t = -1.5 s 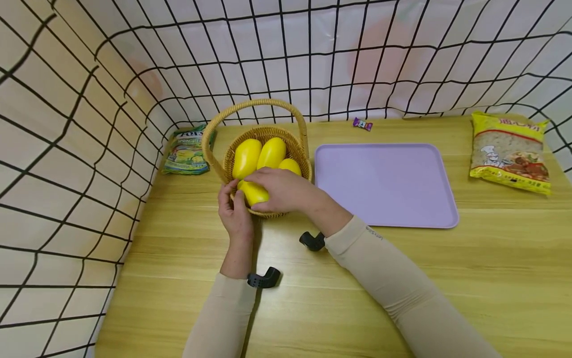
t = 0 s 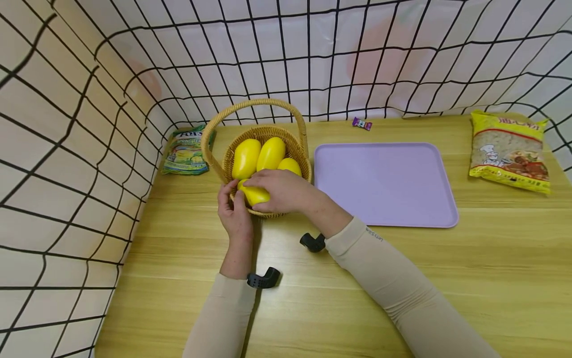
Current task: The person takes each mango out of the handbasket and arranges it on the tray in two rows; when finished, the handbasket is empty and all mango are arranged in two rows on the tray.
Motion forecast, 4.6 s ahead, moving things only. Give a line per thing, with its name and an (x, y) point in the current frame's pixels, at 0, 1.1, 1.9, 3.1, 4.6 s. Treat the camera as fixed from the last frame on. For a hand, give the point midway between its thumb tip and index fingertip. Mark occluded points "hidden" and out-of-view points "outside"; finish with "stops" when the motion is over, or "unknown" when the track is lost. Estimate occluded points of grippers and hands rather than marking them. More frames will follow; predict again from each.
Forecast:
yellow mango: (258, 196) (256, 195) (258, 185) (272, 167) (340, 140)
right hand: (254, 196) (256, 196) (260, 187) (287, 158) (344, 140)

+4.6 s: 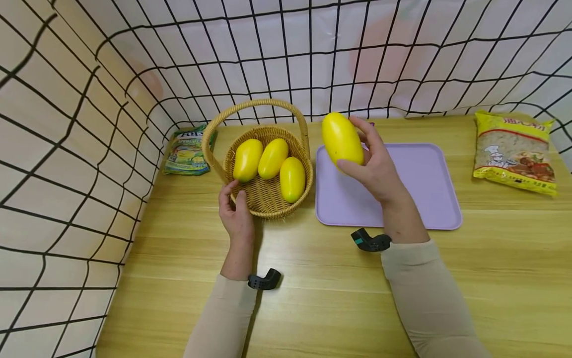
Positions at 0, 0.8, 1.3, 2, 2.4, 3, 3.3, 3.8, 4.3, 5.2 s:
yellow mango: (342, 140) (335, 145) (329, 155) stops
right hand: (346, 141) (334, 145) (327, 153) (331, 152) (332, 152) (336, 149) (336, 150) (334, 151) (338, 144) (288, 173)

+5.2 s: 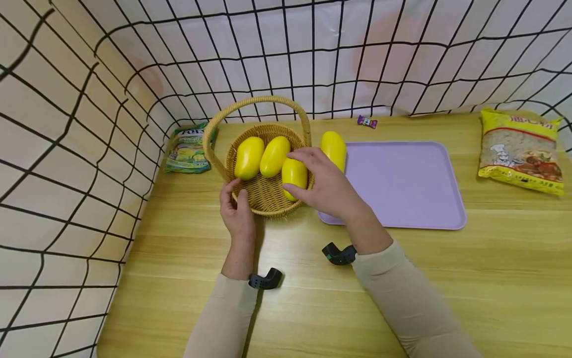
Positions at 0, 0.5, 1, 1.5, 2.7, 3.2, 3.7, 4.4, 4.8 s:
yellow mango: (294, 178) (290, 179) (272, 192) (271, 197) (271, 197) (270, 196) (271, 187) (303, 172) (334, 157)
right hand: (290, 171) (276, 175) (272, 183) (269, 193) (269, 198) (268, 198) (271, 187) (301, 173) (333, 156)

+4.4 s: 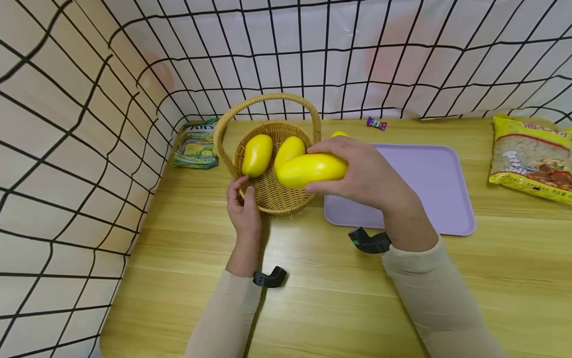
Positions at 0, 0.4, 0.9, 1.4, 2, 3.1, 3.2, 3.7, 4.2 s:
yellow mango: (312, 171) (345, 158) (371, 141) (391, 138) (396, 140) (401, 153) (400, 154) (403, 156) (406, 156)
right hand: (311, 172) (344, 156) (375, 131) (402, 124) (410, 123) (406, 136) (406, 137) (410, 138) (408, 142)

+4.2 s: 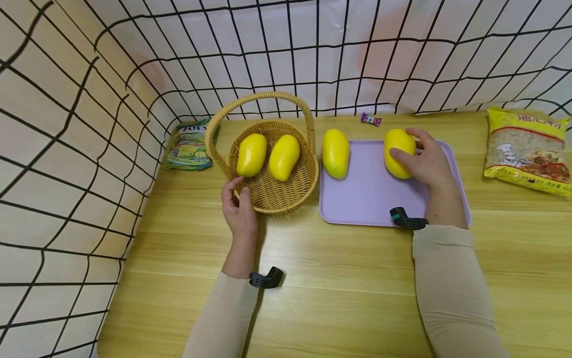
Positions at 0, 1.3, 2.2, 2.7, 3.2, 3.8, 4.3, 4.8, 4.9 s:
right hand: (402, 138) (410, 132) (372, 129) (308, 163) (278, 168) (268, 162) (267, 158) (270, 154) (271, 153)

